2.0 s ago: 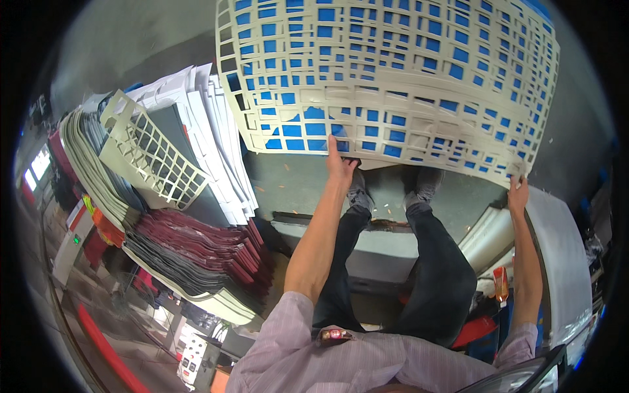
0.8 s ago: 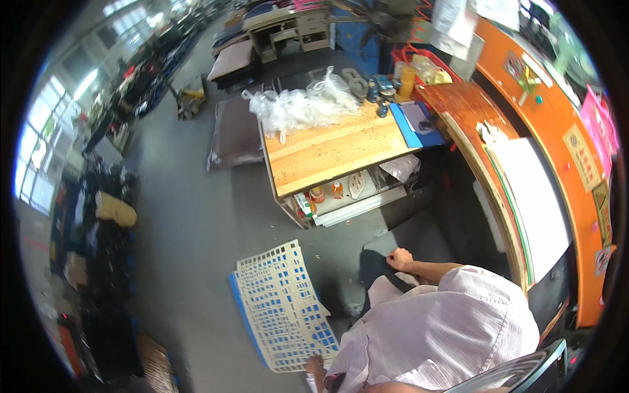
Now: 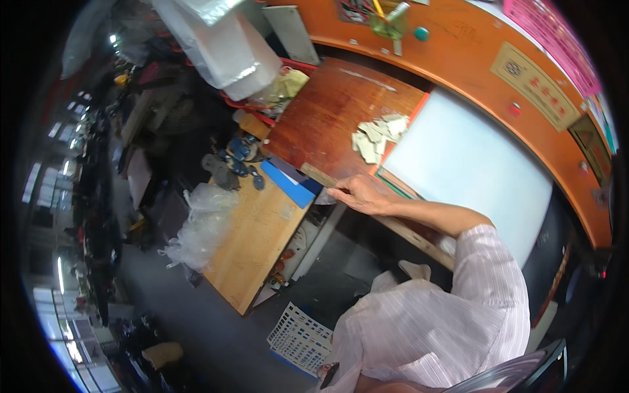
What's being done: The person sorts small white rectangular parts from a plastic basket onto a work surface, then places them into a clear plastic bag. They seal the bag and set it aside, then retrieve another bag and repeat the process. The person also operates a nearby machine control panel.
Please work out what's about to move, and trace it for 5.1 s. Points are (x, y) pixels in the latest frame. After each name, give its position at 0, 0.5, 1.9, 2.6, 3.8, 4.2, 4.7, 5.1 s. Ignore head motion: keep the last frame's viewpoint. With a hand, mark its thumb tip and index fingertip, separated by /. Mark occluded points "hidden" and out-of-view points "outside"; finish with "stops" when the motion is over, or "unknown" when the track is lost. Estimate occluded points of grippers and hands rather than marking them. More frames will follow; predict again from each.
clear plastic bag: hidden hidden outside (250, 229) (215, 237) (217, 246) (239, 236) (248, 230)
left hand: (320, 321)/(324, 321) (320, 291)/(324, 291) (314, 290)/(319, 290) (244, 220)/(258, 200) (232, 233)/(239, 235) (227, 241)/(241, 249) (255, 241)/(261, 238) (249, 236)/(255, 238)
right hand: (333, 193)/(339, 194) (247, 48)/(239, 27) unknown

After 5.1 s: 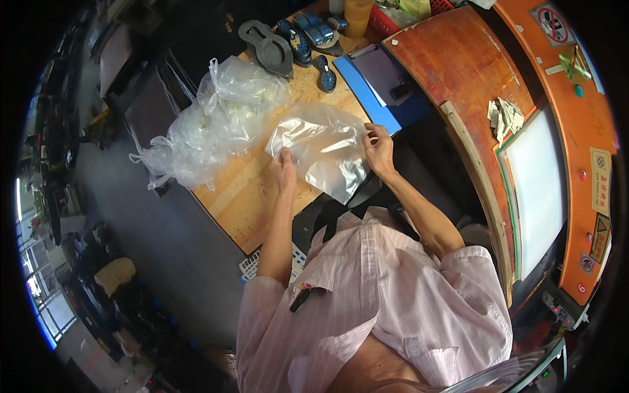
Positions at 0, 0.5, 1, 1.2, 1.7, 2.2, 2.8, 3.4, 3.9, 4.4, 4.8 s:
clear plastic bag: (320, 149) (318, 136) (314, 130) (312, 132) (299, 139) (299, 139) (299, 139) (309, 133) (306, 139) (301, 141) (284, 168)
black marker pen: (300, 299) (300, 299) (311, 290) (317, 296) (358, 200) (362, 201) (379, 219) (332, 133) (329, 133) (342, 152) (338, 164)
left hand: (287, 149)/(290, 153) (281, 139)/(271, 137) (340, 182)/(334, 163) (338, 183)/(334, 165) (313, 175)/(329, 171) (345, 207)/(344, 214) (336, 241)/(329, 258) (331, 176)/(326, 174) (331, 180)/(327, 178) (318, 174)/(315, 170) (316, 178)/(313, 171)
right hand: (363, 137)/(366, 126) (349, 172)/(346, 158) (316, 295)/(298, 279) (307, 304)/(300, 296) (331, 176)/(333, 180) (364, 183)/(365, 187) (376, 180)/(381, 193) (319, 134)/(323, 131) (319, 135)/(323, 131) (333, 149)/(335, 153) (330, 161)/(334, 167)

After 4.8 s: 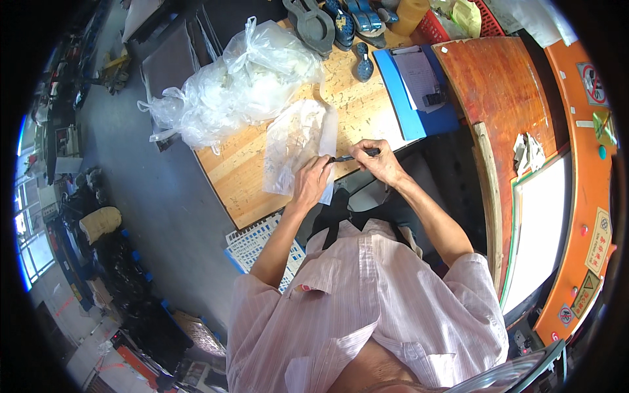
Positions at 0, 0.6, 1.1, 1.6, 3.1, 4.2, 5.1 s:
clear plastic bag: (299, 147) (304, 147) (304, 147) (304, 145) (346, 175) (365, 142) (344, 133)
black marker pen: (354, 156) (359, 184) (342, 189) (308, 321) (293, 308) stops
left hand: (330, 165)/(328, 158) (340, 196)/(338, 191) (333, 192)/(335, 193) (344, 177)/(336, 156) (342, 159)/(343, 150) (364, 143)/(366, 143) (352, 142)/(354, 150)
right hand: (350, 151)/(352, 159) (353, 174)/(355, 184) (347, 190)/(341, 178) (320, 330)/(309, 316) (370, 160)/(371, 146) (379, 150)/(379, 135) (353, 169)/(351, 175)

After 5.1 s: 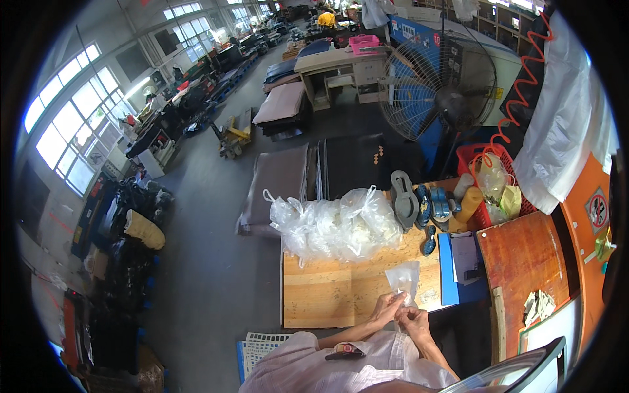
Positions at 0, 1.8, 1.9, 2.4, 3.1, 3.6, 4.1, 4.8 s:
clear plastic bag: (403, 285) (403, 313) (403, 314) (410, 299) (434, 241) (420, 283) (413, 313) (424, 309)
left hand: (404, 295)/(403, 302) (394, 300)/(394, 284) (395, 299)/(396, 285) (384, 297)/(389, 290) (367, 267)/(367, 259) (365, 268)/(370, 263) (370, 315)/(374, 313) (372, 308)/(377, 307)
right hand: (399, 312)/(397, 316) (415, 295)/(412, 300) (415, 297)/(413, 301) (420, 309)/(430, 295) (466, 288)/(478, 280) (473, 289)/(471, 288) (454, 313)/(451, 312) (482, 295)/(475, 298)

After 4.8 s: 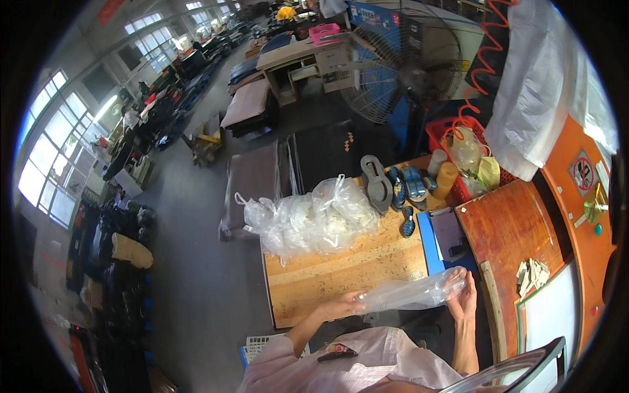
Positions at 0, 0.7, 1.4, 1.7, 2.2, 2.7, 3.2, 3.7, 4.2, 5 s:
clear plastic bag: (411, 293) (381, 296) (387, 282) (379, 284) (381, 285) (376, 280) stops
bunch of small white rectangular parts: (532, 276) (532, 276) (532, 276) (532, 276) (532, 276) (532, 276) (532, 276) (520, 277) (524, 272) (539, 265)
left hand: (360, 297)/(365, 296) (330, 281)/(332, 287) (345, 272)/(355, 271) (336, 279)/(342, 277) (376, 291)/(374, 275) (365, 295)/(359, 274) (377, 312)/(379, 290) (377, 310)/(380, 289) (381, 309)/(381, 290) (374, 306)/(376, 286)
right hand: (469, 272)/(462, 275) (427, 279)/(423, 286) (383, 294)/(383, 294) (391, 287)/(394, 283) (392, 293)/(394, 285) (395, 288)/(398, 279) (528, 260)/(545, 254) (509, 281)/(531, 267) (518, 282)/(532, 266) (534, 271)/(537, 267)

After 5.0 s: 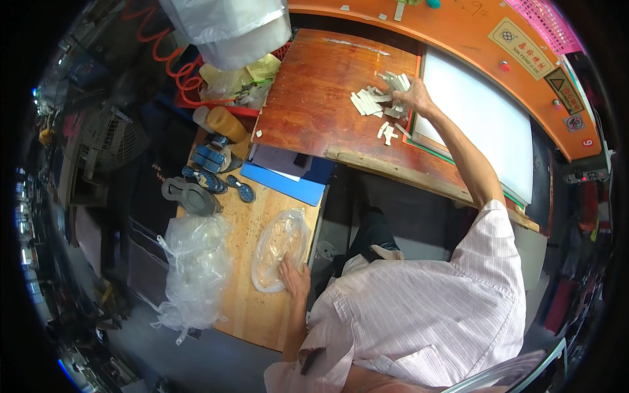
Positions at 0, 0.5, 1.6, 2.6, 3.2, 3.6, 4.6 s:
bunch of small white rectangular parts: (395, 84) (383, 69) (281, 251) stops
bunch of small white rectangular parts: (369, 103) (369, 103) (369, 103) (363, 100) (357, 120) (363, 117) (350, 134)
left hand: (305, 265)/(286, 252) (307, 265)/(289, 253) (306, 271)/(294, 265) (325, 196)/(318, 186) (339, 111)/(365, 105) (343, 110)/(360, 102) (323, 124)/(344, 118)
right hand: (395, 93)/(396, 86) (376, 82)/(376, 80) (294, 236)/(286, 225) (360, 106)/(366, 98) (353, 127)/(350, 115) (353, 101)/(353, 101) (374, 125)/(380, 120)

